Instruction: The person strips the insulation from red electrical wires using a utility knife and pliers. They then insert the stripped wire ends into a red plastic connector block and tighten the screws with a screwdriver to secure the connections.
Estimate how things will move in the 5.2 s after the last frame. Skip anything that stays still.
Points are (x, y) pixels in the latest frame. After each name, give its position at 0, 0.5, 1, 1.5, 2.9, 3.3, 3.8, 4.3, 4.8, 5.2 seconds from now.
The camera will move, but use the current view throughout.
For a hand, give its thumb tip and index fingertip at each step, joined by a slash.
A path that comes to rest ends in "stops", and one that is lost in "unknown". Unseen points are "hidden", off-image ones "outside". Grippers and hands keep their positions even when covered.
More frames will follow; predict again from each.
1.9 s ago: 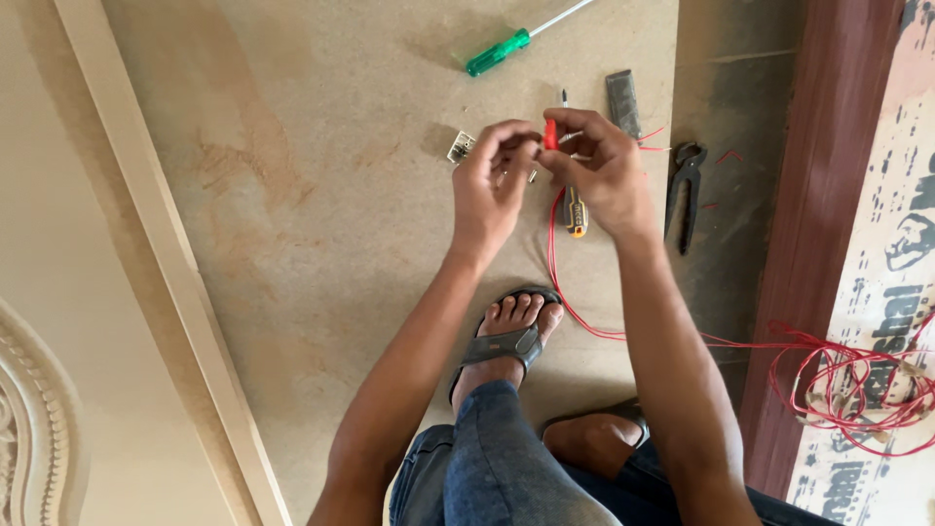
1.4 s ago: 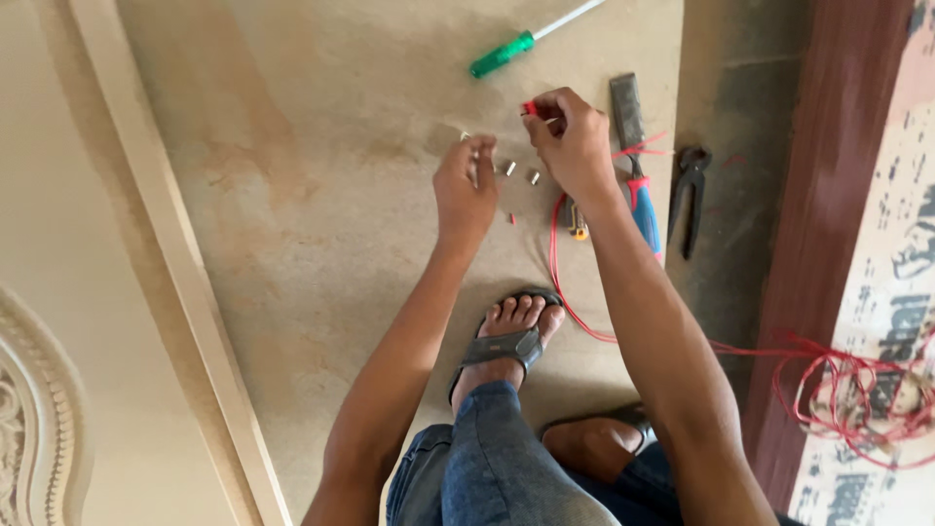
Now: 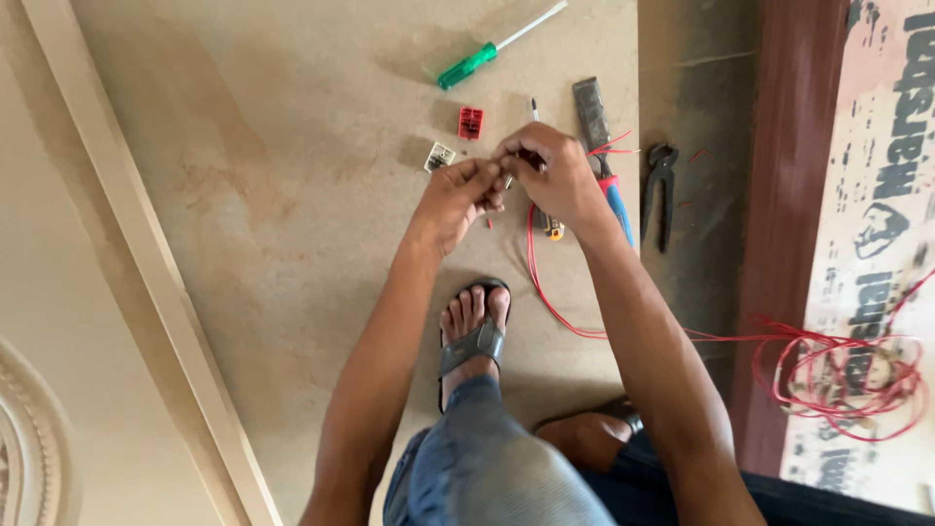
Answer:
green-handled flathead screwdriver: (491, 50) (512, 51) (575, 170) (590, 175) (585, 179) (585, 177) (578, 142) (570, 140) (569, 146) (556, 158)
small metal screw terminal: (503, 169) (451, 123) (473, 111) (479, 111) (490, 131) (493, 134) (522, 140) (525, 141) (527, 140) (528, 156)
left hand: (497, 156)/(506, 164) (454, 122)/(464, 120) (466, 123)/(476, 119) (472, 123)/(480, 120) (481, 136)/(486, 137) (484, 137)/(489, 138) (513, 149)/(516, 140) (520, 150)/(523, 141) (519, 150)/(523, 147) (522, 165)/(524, 162)
right hand: (506, 155)/(499, 142) (483, 55)/(500, 39) (582, 188)/(576, 157) (593, 195)/(586, 163) (582, 195)/(594, 163) (573, 193)/(597, 153) (540, 140)/(538, 159) (535, 145)/(535, 154) (534, 155)/(535, 149) (532, 162)/(533, 172)

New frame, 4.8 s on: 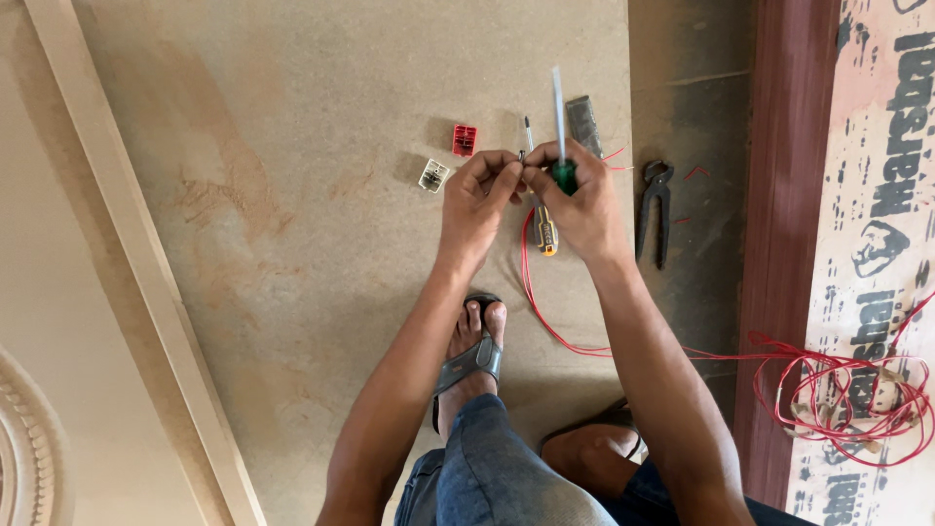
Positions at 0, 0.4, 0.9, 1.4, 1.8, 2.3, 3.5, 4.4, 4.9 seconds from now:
green-handled flathead screwdriver: (562, 164) (551, 175) (556, 175) (552, 167) (553, 166) (559, 156) (501, 127) (570, 179) (563, 187)
small metal screw terminal: (522, 158) (523, 173) (523, 171) (522, 165) (518, 167) (504, 192) (471, 175) (500, 174) (508, 180)
left hand: (514, 167)/(518, 164) (518, 182)/(520, 179) (517, 179)/(520, 176) (516, 173)/(517, 169) (516, 173)/(518, 169) (501, 179)/(505, 175) (467, 173)/(475, 164) (496, 180)/(498, 170) (504, 187)/(503, 178)
right hand: (528, 172)/(529, 166) (527, 178)/(528, 189) (530, 183)/(531, 179) (528, 174)/(527, 178) (527, 175)/(526, 167) (535, 163)/(532, 165) (488, 125)/(489, 115) (520, 187)/(524, 177) (524, 195)/(529, 183)

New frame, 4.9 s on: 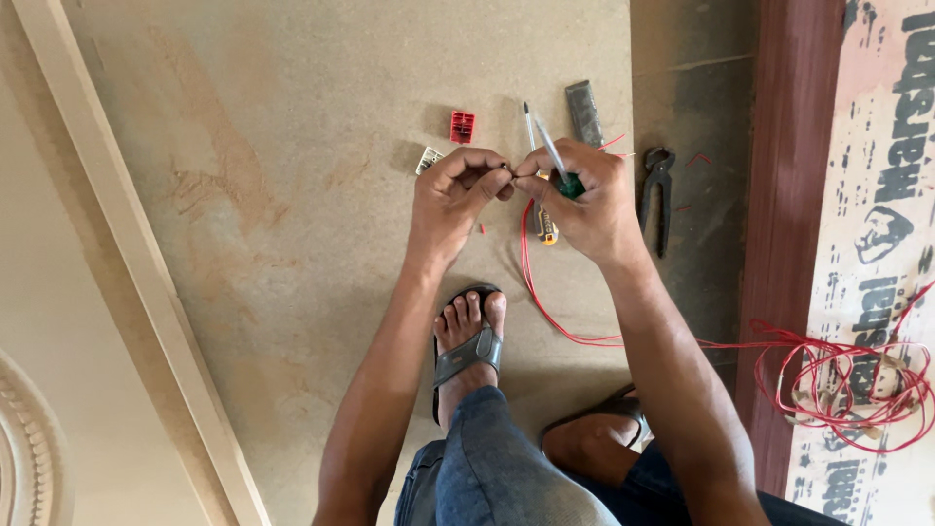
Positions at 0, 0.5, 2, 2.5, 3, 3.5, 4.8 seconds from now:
green-handled flathead screwdriver: (564, 174) (569, 176) (578, 175) (584, 169) (576, 175) (580, 174) (584, 176)
small metal screw terminal: (507, 168) (516, 172) (507, 165) (510, 164) (512, 160) (519, 159) (539, 151)
left hand: (504, 175)/(502, 166) (515, 181)/(511, 172) (503, 174)/(508, 158) (506, 173)/(510, 157) (504, 168)/(511, 154) (512, 168)/(517, 149) (535, 160)/(537, 145)
right hand: (523, 183)/(528, 171) (530, 179)/(532, 178) (534, 182)/(531, 169) (538, 173)/(537, 162) (529, 174)/(533, 161) (534, 172)/(537, 160) (545, 157)/(556, 158)

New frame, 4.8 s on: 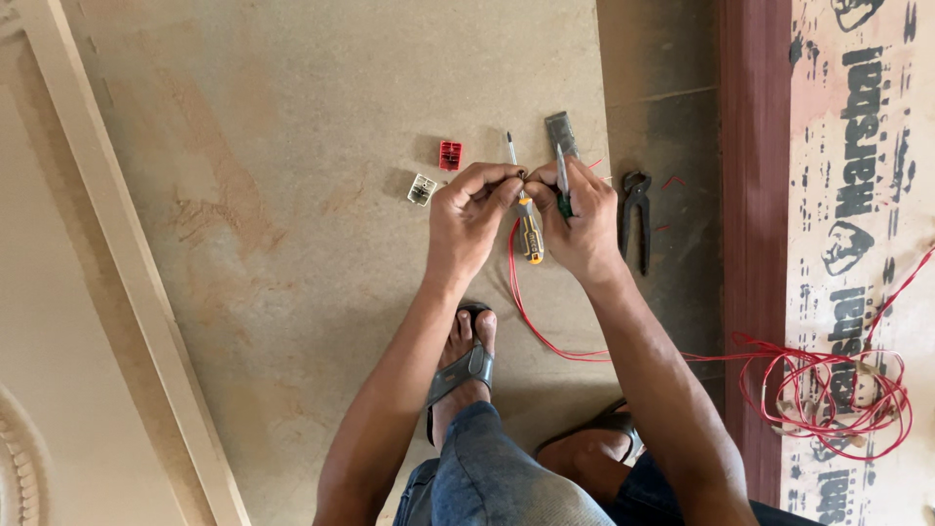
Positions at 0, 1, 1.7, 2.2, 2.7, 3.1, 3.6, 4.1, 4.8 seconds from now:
green-handled flathead screwdriver: (564, 197) (569, 193) (577, 193) (579, 195) (579, 194) (577, 190) (564, 198) (588, 195) (591, 195)
small metal screw terminal: (522, 175) (462, 151) (461, 152) (466, 157) (467, 157) (469, 157) (467, 153) (465, 149) (474, 157)
left hand: (518, 184)/(519, 170) (459, 159)/(468, 154) (457, 157)/(466, 152) (464, 161)/(471, 159) (464, 162)/(471, 160) (465, 161)/(470, 158) (488, 174)/(493, 166) (463, 155)/(475, 139) (469, 160)/(487, 157)
right hand: (527, 181)/(538, 181) (572, 208)/(571, 177) (583, 207)/(584, 176) (590, 208)/(586, 177) (587, 206)/(585, 177) (588, 207)/(584, 178) (572, 212)/(578, 185) (591, 209)/(601, 179) (594, 209)/(602, 182)

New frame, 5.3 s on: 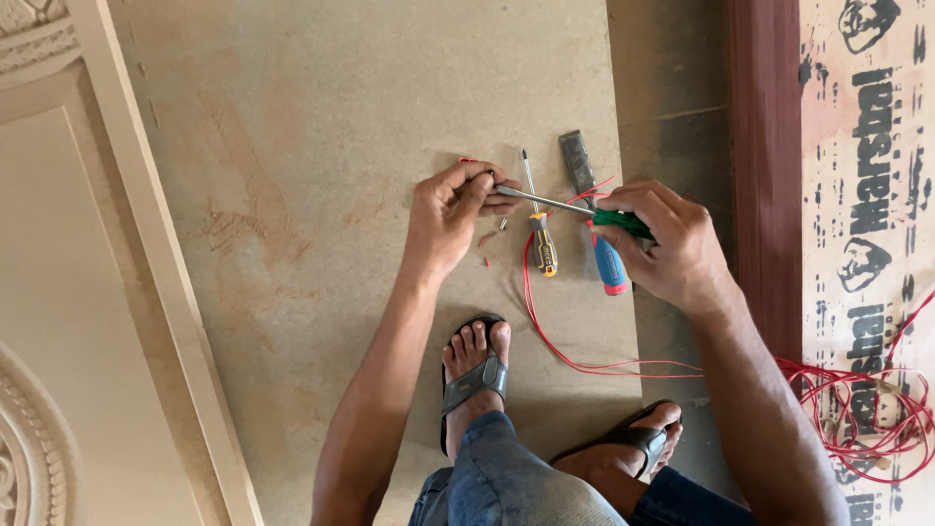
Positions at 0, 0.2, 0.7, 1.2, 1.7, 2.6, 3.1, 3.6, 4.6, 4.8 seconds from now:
green-handled flathead screwdriver: (598, 216) (596, 215) (596, 218) (587, 219) (590, 218) (587, 228) (581, 232) (581, 240) (624, 228) (630, 221)
left hand: (486, 177)/(502, 177) (487, 174)/(503, 176) (487, 176)/(503, 181) (476, 170)/(493, 169) (482, 175)/(498, 172) (485, 177)/(502, 180) (485, 178)/(502, 181) (487, 179)/(504, 182) (469, 177)/(491, 174) (478, 197)/(504, 201)
right hand: (597, 230)/(607, 202) (596, 230)/(606, 201) (597, 229)/(603, 211) (585, 232)/(597, 206) (588, 234)/(604, 208) (582, 240)/(593, 231) (583, 235)/(589, 247) (589, 229)/(589, 259) (635, 225)/(622, 248) (644, 213)/(627, 237)

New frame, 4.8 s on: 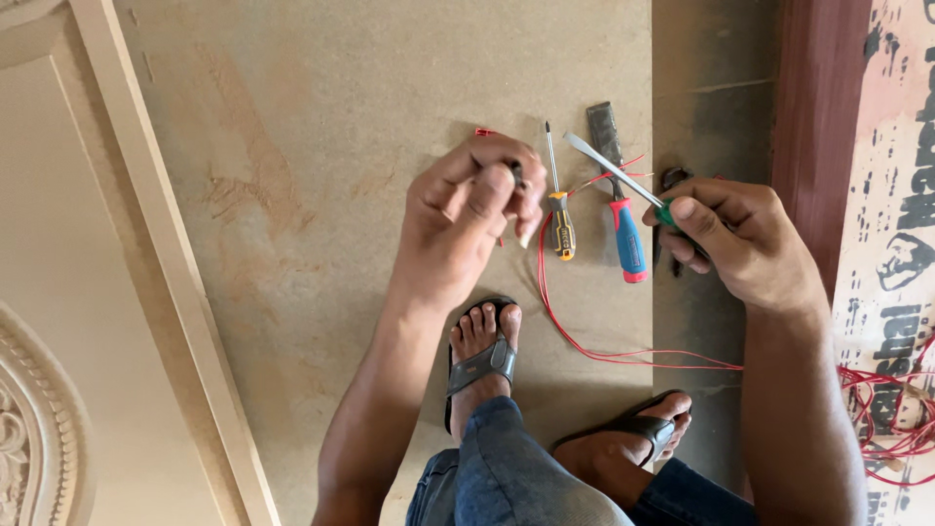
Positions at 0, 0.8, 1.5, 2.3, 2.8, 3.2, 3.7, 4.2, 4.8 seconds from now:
green-handled flathead screwdriver: (660, 207) (658, 204) (677, 229) (660, 232) (654, 228) (643, 205) (617, 197) (604, 167) (586, 185)
small metal screw terminal: (517, 174) (565, 221) (523, 150) (528, 157) (525, 155) (515, 140) (507, 136) (487, 130) (491, 123)
left hand: (500, 180)/(527, 184) (542, 216)/(568, 219) (521, 160)/(539, 152) (524, 164)/(541, 150) (520, 160)/(535, 151) (511, 147)/(523, 137) (504, 144)/(515, 132) (484, 140)/(496, 128) (489, 130)/(497, 117)
right hand: (677, 201)/(654, 225) (674, 196)/(652, 221) (688, 229)/(674, 246) (667, 239)/(664, 233) (647, 236)/(660, 223) (639, 203)/(667, 202) (604, 206)/(630, 187) (591, 179)/(618, 155) (576, 197)/(602, 176)

